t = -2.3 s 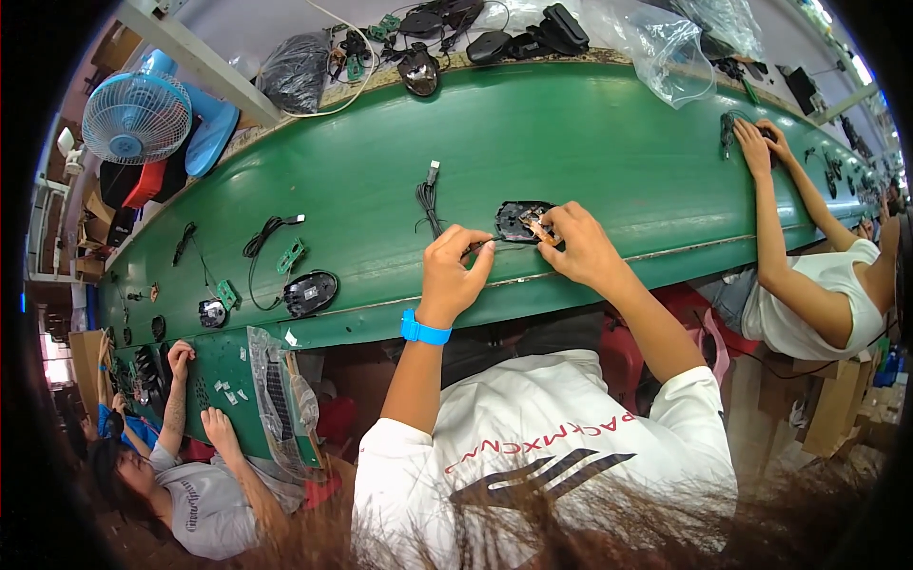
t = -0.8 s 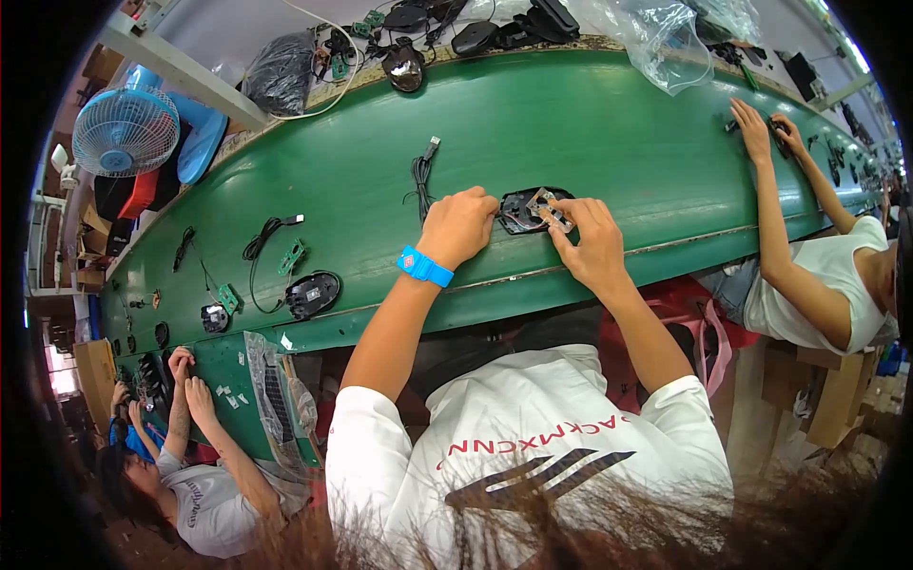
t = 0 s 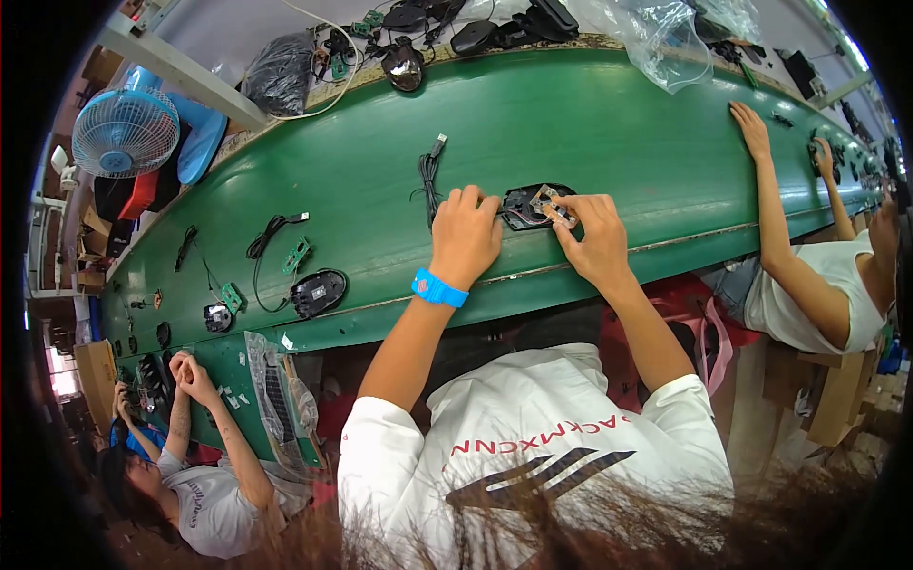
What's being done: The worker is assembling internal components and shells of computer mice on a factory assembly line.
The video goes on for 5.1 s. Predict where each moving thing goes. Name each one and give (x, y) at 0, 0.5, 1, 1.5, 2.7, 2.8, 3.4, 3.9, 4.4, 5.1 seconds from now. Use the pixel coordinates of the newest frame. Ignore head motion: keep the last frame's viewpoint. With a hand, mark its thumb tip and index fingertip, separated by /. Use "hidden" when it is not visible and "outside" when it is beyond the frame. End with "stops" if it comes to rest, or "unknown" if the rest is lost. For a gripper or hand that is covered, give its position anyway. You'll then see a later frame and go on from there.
black mouse base shell: (534, 207) (537, 203) (537, 204) (542, 204) (552, 236) (552, 235) (558, 235) (560, 235) (574, 234) (582, 234)
mouse circuit board with USB cable: (552, 208) (547, 203) (539, 199) (541, 201) (549, 234) (550, 233) (557, 233) (560, 232) (572, 231) (582, 234)
left hand: (497, 222)/(498, 209) (524, 243)/(526, 218) (530, 243)/(533, 218) (532, 245)/(536, 222) (514, 265)/(526, 250) (515, 263)/(526, 249) (522, 229)/(524, 224) (527, 229)/(524, 228) (553, 238)/(565, 226) (558, 243)/(568, 236)
right hand: (561, 225)/(561, 203) (565, 215)/(554, 194) (563, 209)/(547, 198) (569, 214)/(546, 207) (572, 256)/(553, 243) (572, 256)/(553, 242) (577, 254)/(559, 240) (581, 255)/(561, 240) (588, 255)/(568, 238) (606, 266)/(593, 245)

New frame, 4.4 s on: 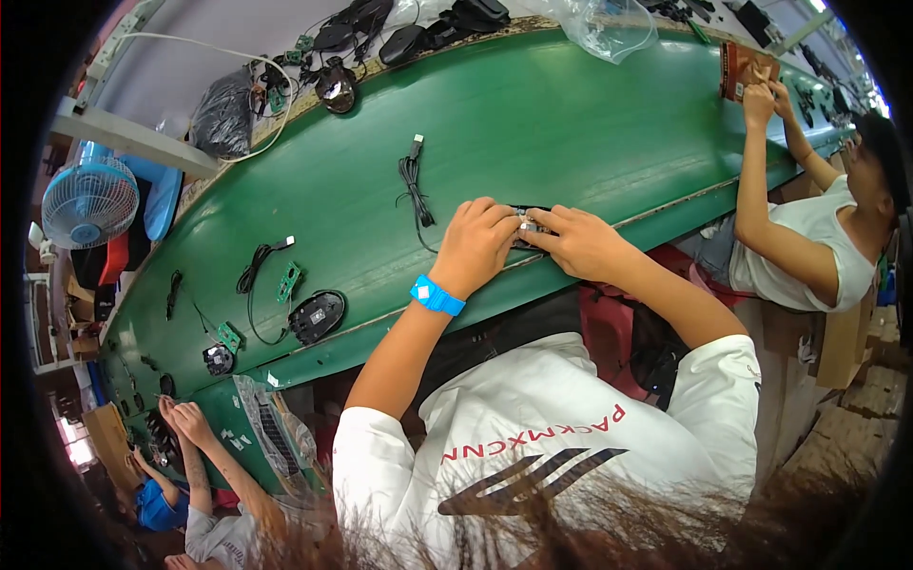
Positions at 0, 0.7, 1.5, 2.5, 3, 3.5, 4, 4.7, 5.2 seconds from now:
black mouse base shell: (531, 228) (540, 226) (544, 222) (557, 173) (565, 173) stops
mouse circuit board with USB cable: (528, 225) (540, 226) (545, 222) (553, 174) stops
black mouse base shell: (317, 316) (317, 316) (317, 316) (317, 316) (317, 316) (317, 316) (349, 304) (343, 312) (343, 312)
mouse circuit board with USB cable: (290, 282) (290, 282) (290, 282) (290, 282) (290, 282) (290, 282) (290, 282) (326, 262) (270, 305)
left hand: (511, 236)/(520, 221) (517, 240)/(526, 230) (520, 237)/(531, 226) (546, 196)/(545, 172) (387, 311)/(388, 306) (378, 321)/(379, 316) (342, 333)/(323, 319) (323, 275)/(309, 256) (262, 327)/(253, 304)
right hand: (551, 246)/(526, 233) (572, 254)/(554, 236) (563, 261)/(549, 238) (608, 211)/(613, 186) (612, 211)/(616, 190) (623, 206)/(623, 186) (618, 91)/(616, 72) (624, 96)/(626, 83) (498, 185)/(483, 172)

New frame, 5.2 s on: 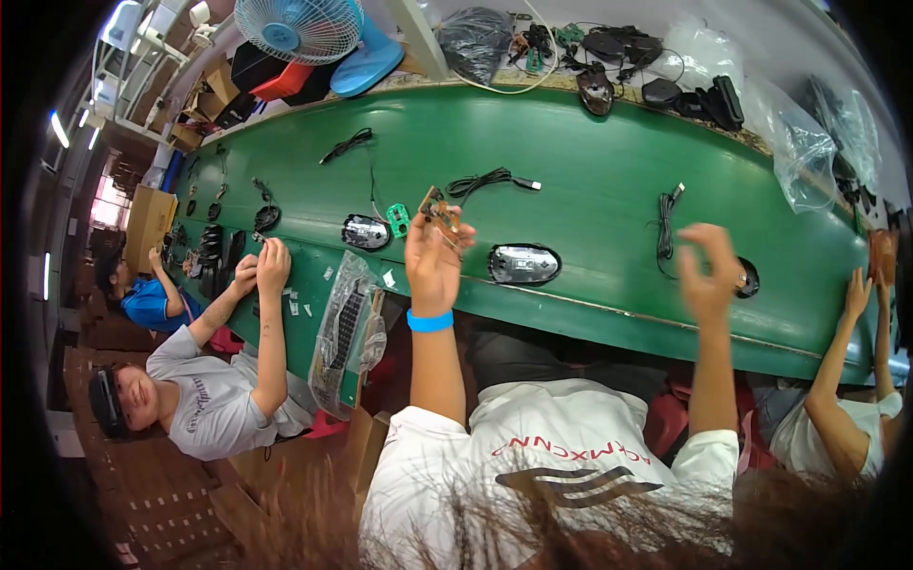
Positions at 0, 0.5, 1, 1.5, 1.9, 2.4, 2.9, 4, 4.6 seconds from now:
black mouse base shell: (524, 264) (524, 264) (524, 264) (524, 264) (524, 264) (524, 264) (537, 268) (548, 270) (552, 268)
mouse circuit board with USB cable: (441, 217) (463, 260) (485, 264) (539, 250) (535, 262) (534, 263) (545, 262) stops
left hand: (433, 229)/(435, 205) (463, 270)/(467, 246) (495, 284)/(495, 255) (487, 291)/(483, 279) (494, 270)/(493, 265) (500, 269)/(505, 262) (503, 274)/(512, 265) (541, 303)/(543, 280) (540, 305)/(548, 280)
right hand: (691, 250)/(689, 234) (489, 272)/(479, 250) (511, 277)/(497, 251) (551, 268)/(544, 238) (551, 282)/(543, 254) (554, 282)/(545, 253) (561, 279)/(556, 250) (569, 287)/(553, 270) (575, 288)/(556, 272)

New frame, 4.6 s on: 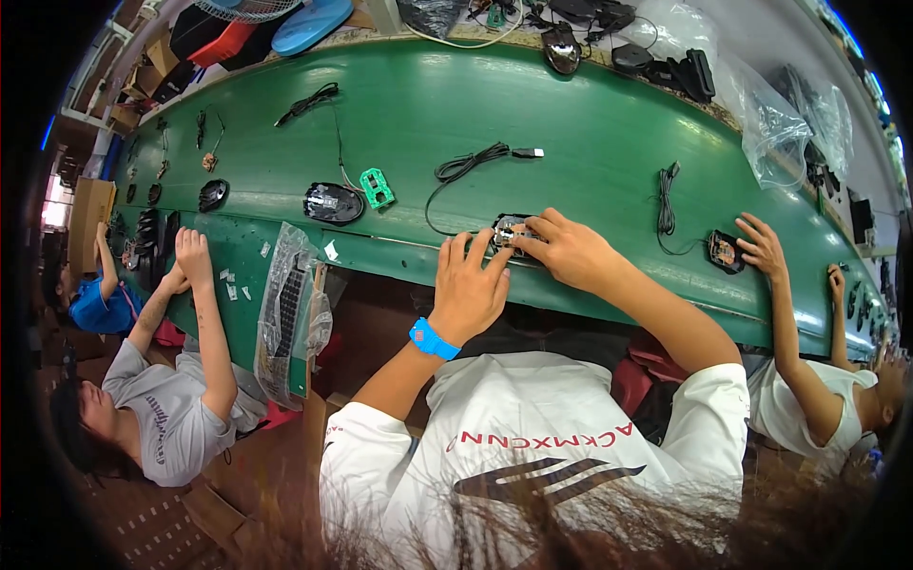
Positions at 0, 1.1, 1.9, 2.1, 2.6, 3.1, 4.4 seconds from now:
black mouse base shell: (516, 235) (529, 240) (554, 244) (555, 244) (559, 246) (561, 248) (575, 250)
mouse circuit board with USB cable: (514, 234) (527, 240) (546, 243) (546, 245) (552, 246) (556, 248) (569, 248)
left hand: (500, 274)/(508, 247) (496, 274)/(512, 251) (525, 252)/(526, 243) (525, 253)/(527, 243) (528, 253)/(532, 245) (535, 253)/(536, 247) (546, 254)/(550, 245)
right hand: (537, 256)/(516, 238) (548, 277)/(528, 244) (585, 278)/(571, 252) (583, 281)/(564, 253) (590, 281)/(572, 254) (582, 283)/(565, 258) (589, 278)/(576, 258)

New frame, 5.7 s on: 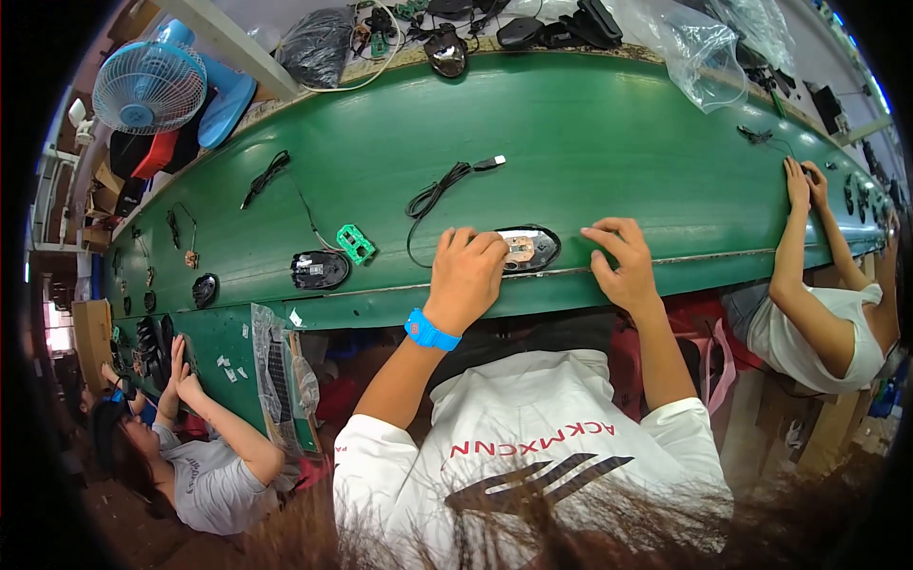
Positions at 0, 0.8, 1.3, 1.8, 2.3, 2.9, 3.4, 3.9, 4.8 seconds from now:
black mouse base shell: (321, 269) (321, 269) (321, 269) (336, 261) (334, 265) (336, 272) (343, 271) (349, 268) (389, 259)
mouse circuit board with USB cable: (355, 244) (355, 244) (355, 244) (355, 244) (355, 244) (355, 244) (373, 241) (385, 198) (323, 213)
left hand: (502, 260)/(504, 249) (509, 258)/(516, 242) (414, 267)/(415, 252) (342, 284)/(331, 265) (337, 283)/(315, 257) (361, 280)/(341, 266) (371, 283)/(352, 265) (381, 283)/(345, 248) (360, 225)/(373, 232)
right hand: (597, 255)/(584, 232) (616, 260)/(610, 243) (622, 255)/(616, 238) (653, 190)/(653, 157) (701, 149)/(704, 131) (588, 175)/(580, 145) (407, 259)/(402, 236) (411, 179)/(410, 167) (354, 216)/(347, 190)

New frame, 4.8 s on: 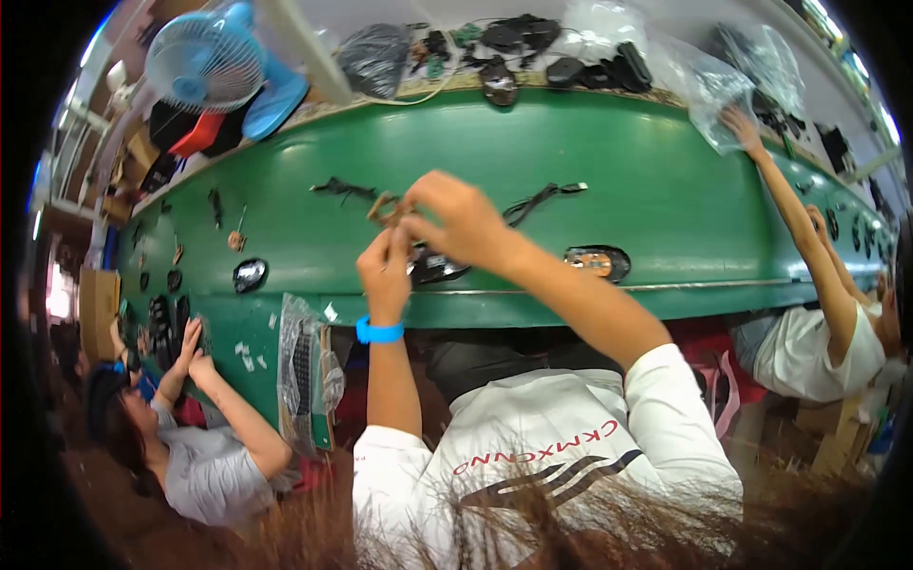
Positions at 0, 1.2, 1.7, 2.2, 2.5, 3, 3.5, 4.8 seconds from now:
black mouse base shell: (437, 264) (437, 264) (437, 264) (437, 264) (448, 261) (450, 261) (454, 261) (467, 265)
mouse circuit board with USB cable: (389, 209) (441, 246) (445, 257) (444, 249) (453, 248) (454, 253) (457, 253) (461, 263)
left hand: (409, 231)/(418, 239) (403, 277)/(399, 270) (410, 273)/(408, 268) (411, 275)/(410, 266) (434, 289)/(431, 272) (449, 296)/(448, 275) (453, 295)/(453, 274) (445, 306)/(465, 280)
right hand: (409, 219)/(405, 195) (468, 267)/(456, 240) (472, 277)/(460, 252) (472, 269)/(461, 247) (474, 267)/(466, 250) (479, 269)/(466, 252) (486, 271)/(473, 259) (494, 286)/(475, 267)

